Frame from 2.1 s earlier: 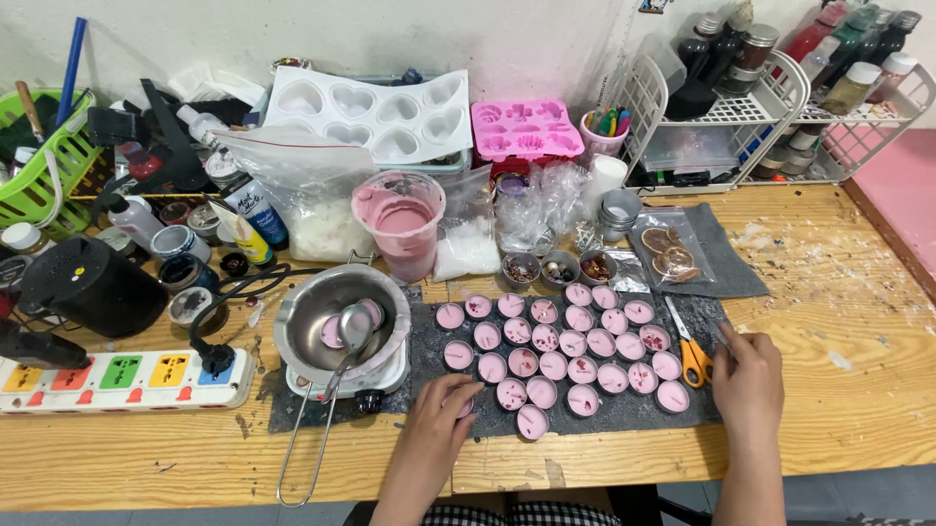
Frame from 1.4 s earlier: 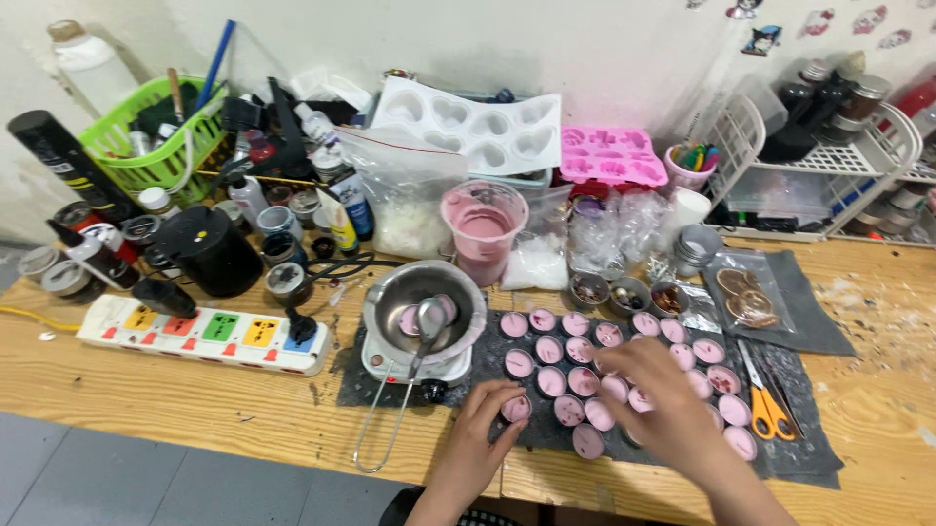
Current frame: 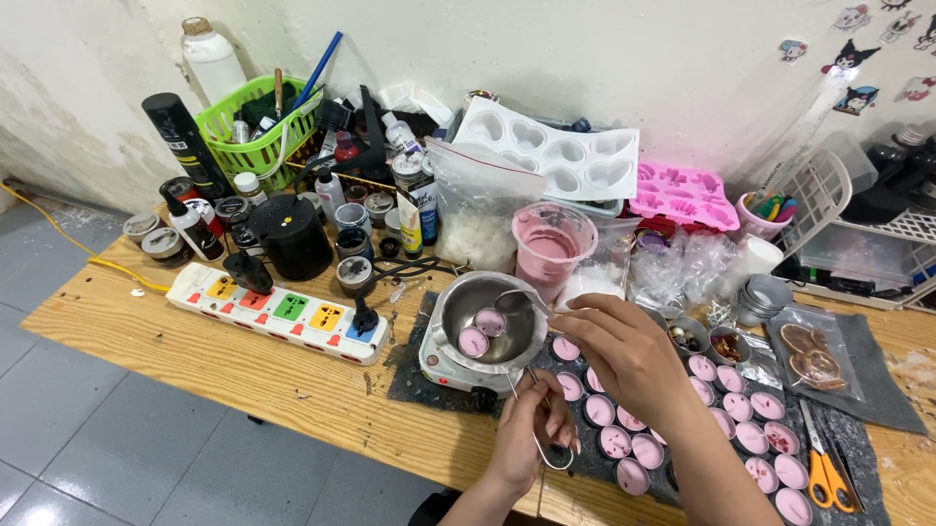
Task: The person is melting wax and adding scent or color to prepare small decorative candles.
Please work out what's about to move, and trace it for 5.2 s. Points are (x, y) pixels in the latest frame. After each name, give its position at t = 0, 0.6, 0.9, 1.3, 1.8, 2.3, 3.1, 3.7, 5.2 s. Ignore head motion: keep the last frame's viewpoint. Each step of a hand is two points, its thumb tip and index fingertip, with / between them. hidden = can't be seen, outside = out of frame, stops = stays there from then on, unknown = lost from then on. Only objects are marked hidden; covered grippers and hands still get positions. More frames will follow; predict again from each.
metal spoon: (532, 304) (517, 325) (514, 327) (509, 323) (510, 335) (516, 314) (505, 326) (525, 332) (515, 316)
pink tealight candle: (472, 342) (480, 345) (479, 346) (503, 338) (503, 347) (505, 347) (506, 348) (504, 350) (495, 340)
pink tealight candle: (490, 321) (497, 324) (497, 324) (474, 324) (476, 332) (477, 333) (479, 335) (482, 328) (470, 322)
left hand: (538, 380)/(556, 391) (540, 390)/(558, 407) (538, 394)/(555, 406) (537, 393)/(556, 408) (528, 390)/(554, 405) (526, 391)/(556, 397) (529, 396)/(556, 388) (533, 402)/(558, 397) (513, 396)/(541, 392)
right hand: (575, 341)/(558, 317) (565, 366)/(547, 344) (563, 362)/(550, 343) (549, 359)/(531, 344) (547, 367)/(532, 350) (554, 353)/(538, 331) (533, 381)/(524, 342) (566, 352)/(550, 339) (554, 352)/(532, 335)

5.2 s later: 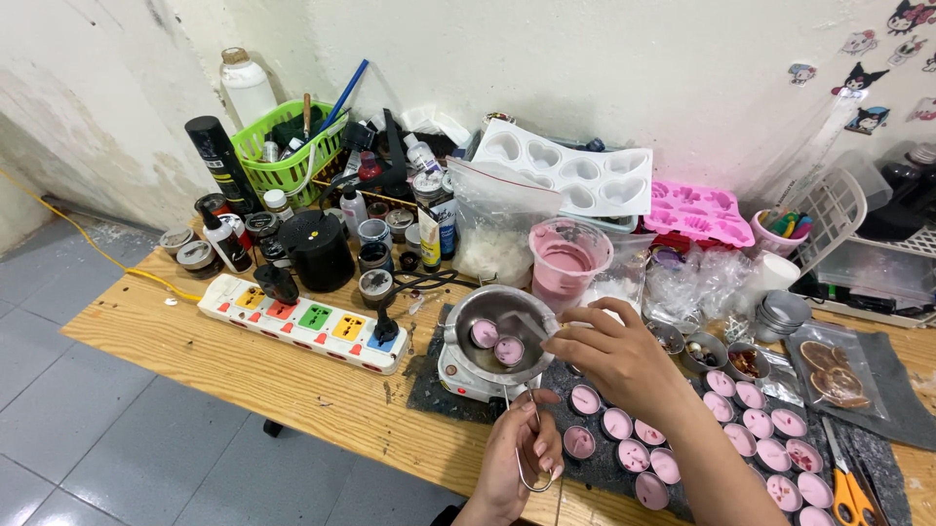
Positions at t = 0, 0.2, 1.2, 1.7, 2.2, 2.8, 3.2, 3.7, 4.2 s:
metal spoon: (529, 324) (526, 335) (518, 323) (509, 333) (514, 328) (522, 331) (534, 332) (521, 335) (510, 341)
pink tealight candle: (484, 333) (483, 333) (483, 334) (485, 340) (491, 333) (482, 351) stops
right hand: (567, 359)/(547, 342) (566, 368)/(544, 352) (559, 356)/(538, 334) (544, 376)/(523, 348) (548, 370)/(528, 346) (556, 359)/(541, 339) (560, 349)/(552, 335) (556, 362)/(541, 342) (544, 369)/(535, 350)

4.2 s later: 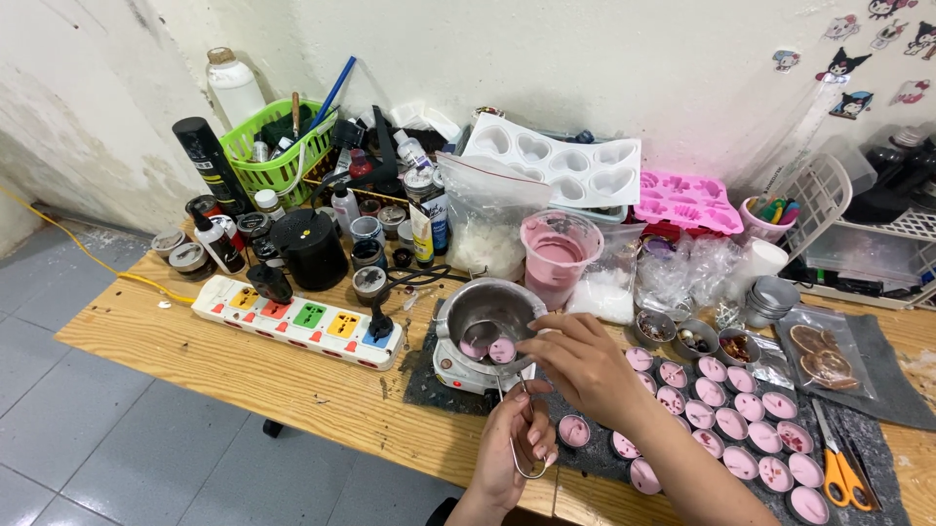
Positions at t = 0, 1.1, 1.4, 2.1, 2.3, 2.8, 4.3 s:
metal spoon: (500, 333) (516, 314) (524, 325) (504, 324) (511, 330) (519, 315) (514, 330)
pink tealight candle: (474, 346) (483, 328) (484, 326) (487, 312) (490, 332) stops
right hand: (535, 359)/(525, 341) (556, 355)/(532, 336) (556, 354)/(543, 338) (547, 372)/(524, 349) (553, 369)/(530, 346) (556, 353)/(538, 331) (547, 364)/(532, 346)

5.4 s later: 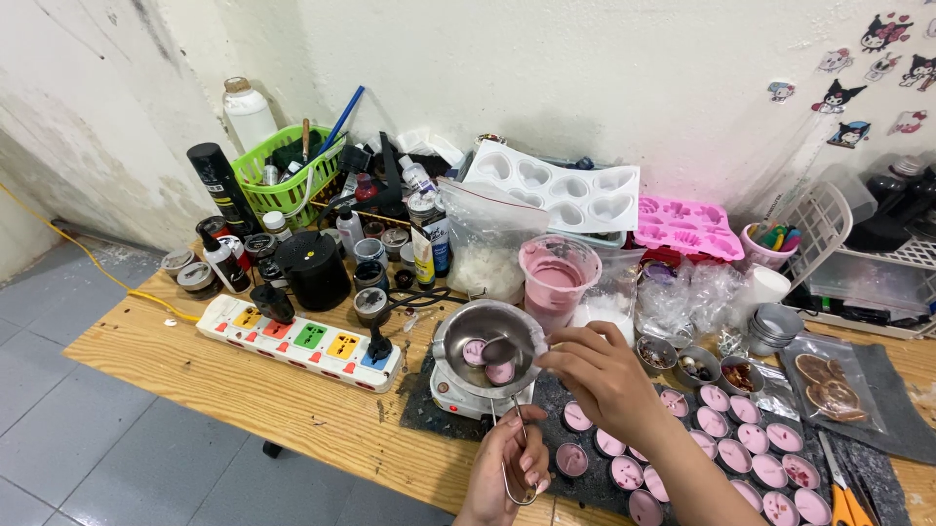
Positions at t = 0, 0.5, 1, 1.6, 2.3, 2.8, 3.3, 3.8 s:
metal spoon: (516, 352) (493, 356) (522, 359) (514, 349) (511, 372) (521, 334) (532, 343) (545, 337)
pink tealight candle: (500, 371) (500, 369) (494, 375) (486, 375) (472, 369) (474, 352) (488, 350) (503, 358)
pink tealight candle: (475, 352) (482, 343) (496, 342) (495, 353) (494, 353) (499, 366) (503, 372) (503, 382)
left hand: (513, 420)/(542, 415) (514, 422)/(544, 415) (516, 420)/(546, 417) (517, 419)/(547, 417) (518, 420)/(547, 418) (517, 420)/(546, 419) (482, 424)/(493, 413) (453, 413)/(435, 399)
right hand: (554, 373)/(542, 359) (539, 385)/(519, 369) (545, 385)/(536, 366) (550, 385)/(537, 368) (552, 389)/(539, 374) (559, 373)/(543, 354) (571, 375)/(557, 358) (582, 370)/(573, 354)

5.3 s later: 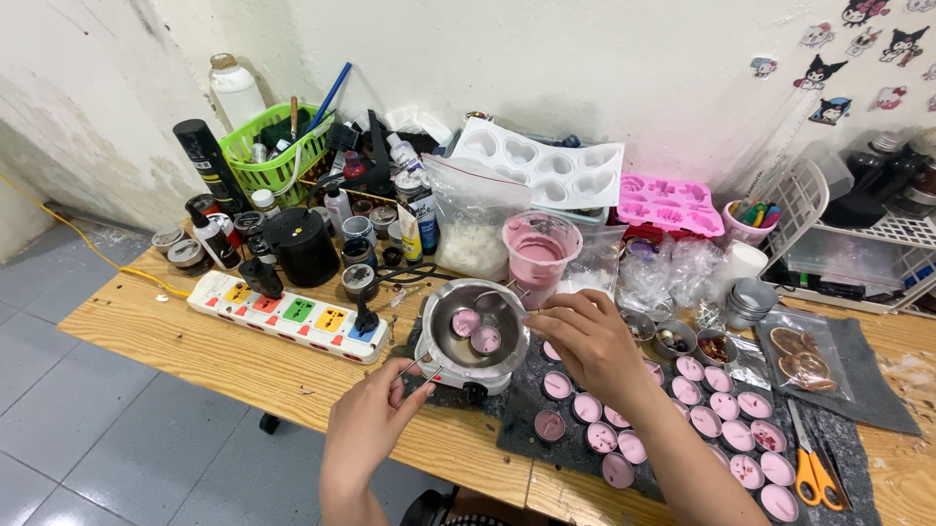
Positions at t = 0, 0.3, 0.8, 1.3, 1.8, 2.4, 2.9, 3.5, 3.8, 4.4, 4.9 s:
metal spoon: (506, 307) (508, 309) (507, 317) (489, 322) (483, 324) (479, 316) (489, 312) (502, 323) (499, 328) (494, 321) (492, 317)
pink tealight candle: (465, 321) (466, 320) (467, 329) (467, 334) (469, 333) (465, 335) (472, 325) (487, 329) (486, 336) (480, 336) (476, 331)
pink tealight candle: (486, 339) (487, 339) (487, 349) (488, 348) (488, 348) (486, 350) (482, 350) (479, 352) (470, 355) stops
right hand: (541, 337)/(528, 319) (541, 337)/(529, 319) (540, 345)/(527, 330) (523, 351)/(507, 338) (514, 353)/(497, 339) (508, 337)/(492, 322) (519, 343)/(508, 324) (545, 365)/(521, 346) (541, 364)/(518, 348) (529, 352)/(512, 336) (522, 353)/(508, 334)

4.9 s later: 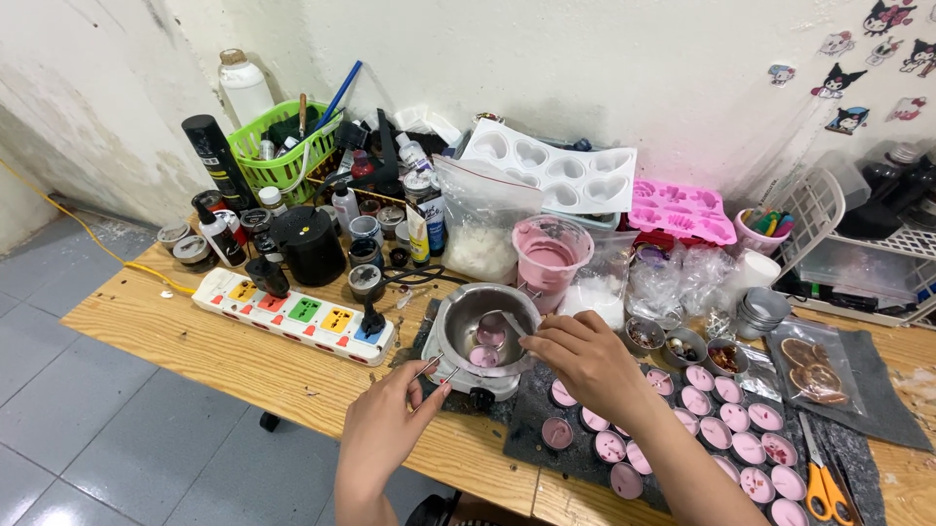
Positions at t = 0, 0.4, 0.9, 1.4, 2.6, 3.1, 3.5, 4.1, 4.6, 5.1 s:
metal spoon: (507, 321) (514, 311) (507, 325) (506, 316) (502, 321) (513, 326) (529, 319) (520, 320) (529, 346) (515, 316)
pink tealight candle: (491, 335) (489, 332) (472, 336) (480, 325) (481, 338) (494, 342) (478, 357) (485, 324) (487, 336) (500, 338)
pink tealight candle: (484, 357) (483, 355) (498, 337) (500, 342) (490, 358) (496, 361) (503, 348) (501, 346) (487, 360) (479, 353)
right hand: (538, 358)/(524, 339) (545, 346)/(537, 329) (542, 362)/(530, 342) (538, 356)/(527, 337) (537, 357)/(521, 338) (548, 359)/(529, 343) (569, 355)/(554, 339) (553, 352)/(537, 332) (568, 351)/(563, 340) (545, 348)/(534, 331)

